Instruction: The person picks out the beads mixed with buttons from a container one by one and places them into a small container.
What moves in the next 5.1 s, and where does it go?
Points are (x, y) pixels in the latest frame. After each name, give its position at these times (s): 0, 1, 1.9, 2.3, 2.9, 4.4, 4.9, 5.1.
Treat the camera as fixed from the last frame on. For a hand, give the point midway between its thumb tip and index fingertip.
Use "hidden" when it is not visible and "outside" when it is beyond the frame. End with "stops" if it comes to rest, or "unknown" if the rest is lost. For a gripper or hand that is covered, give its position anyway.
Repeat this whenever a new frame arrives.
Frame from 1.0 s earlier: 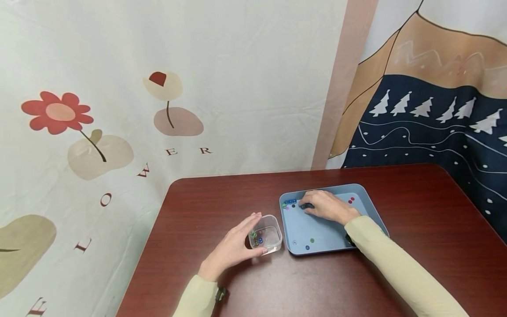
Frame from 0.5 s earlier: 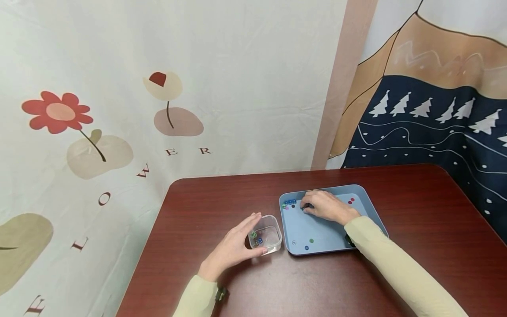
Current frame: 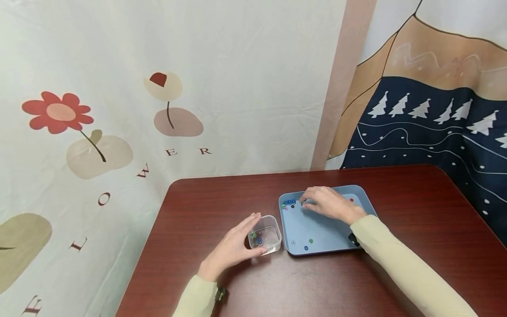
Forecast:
dark green bead: (303, 203) (294, 214) (273, 231) (269, 233) (276, 236) stops
right hand: (295, 206) (286, 217) (264, 234) (261, 236) (264, 233) (288, 211) stops

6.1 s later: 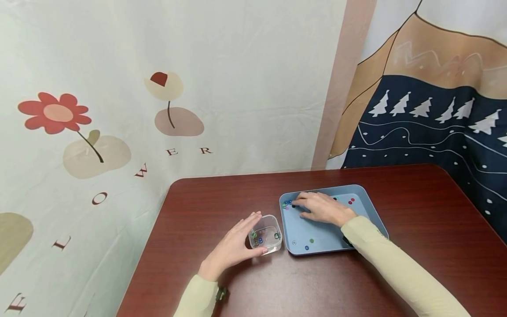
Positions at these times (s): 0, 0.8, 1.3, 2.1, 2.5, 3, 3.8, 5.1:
blue bead: hidden (297, 207) (299, 209) (301, 202) (302, 202) (292, 212) (272, 230) (265, 228)
right hand: (290, 211) (292, 212) (292, 212) (294, 204) (295, 205) (285, 215) (265, 233) (277, 221)

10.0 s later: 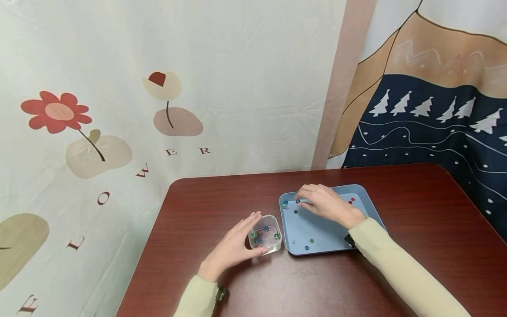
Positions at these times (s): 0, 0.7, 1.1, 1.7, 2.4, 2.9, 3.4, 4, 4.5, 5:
blue bead: (298, 202) (292, 209) (283, 217) (272, 229) (264, 241) (264, 241) hidden hidden hidden hidden
right hand: (291, 204) (284, 213) (275, 220) (266, 231) (266, 234) (277, 223) (283, 213) (283, 212) stops

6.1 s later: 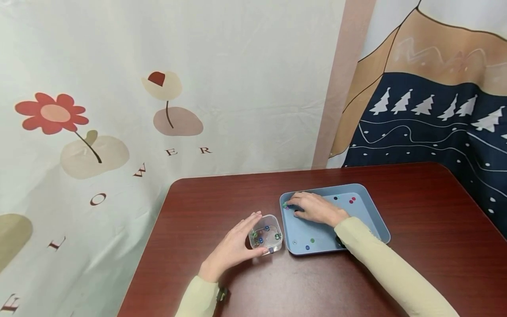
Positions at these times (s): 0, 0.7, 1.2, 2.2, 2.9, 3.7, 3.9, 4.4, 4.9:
blue bead: (288, 203) (291, 207) (294, 208) (302, 196) (293, 205) (277, 224) (276, 226) (272, 233) (272, 234)
right hand: (284, 210) (285, 212) (286, 211) (294, 199) (286, 209) (270, 227) (269, 229) (266, 235) (265, 234)

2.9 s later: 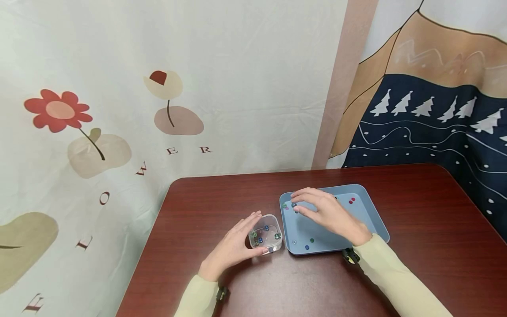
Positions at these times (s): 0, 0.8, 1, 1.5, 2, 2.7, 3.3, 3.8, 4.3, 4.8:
blue bead: (294, 204) (278, 223) (276, 226) (273, 232) (272, 234) (277, 236) stops
right hand: (286, 208) (270, 226) (269, 229) (266, 234) (265, 234) (277, 213) stops

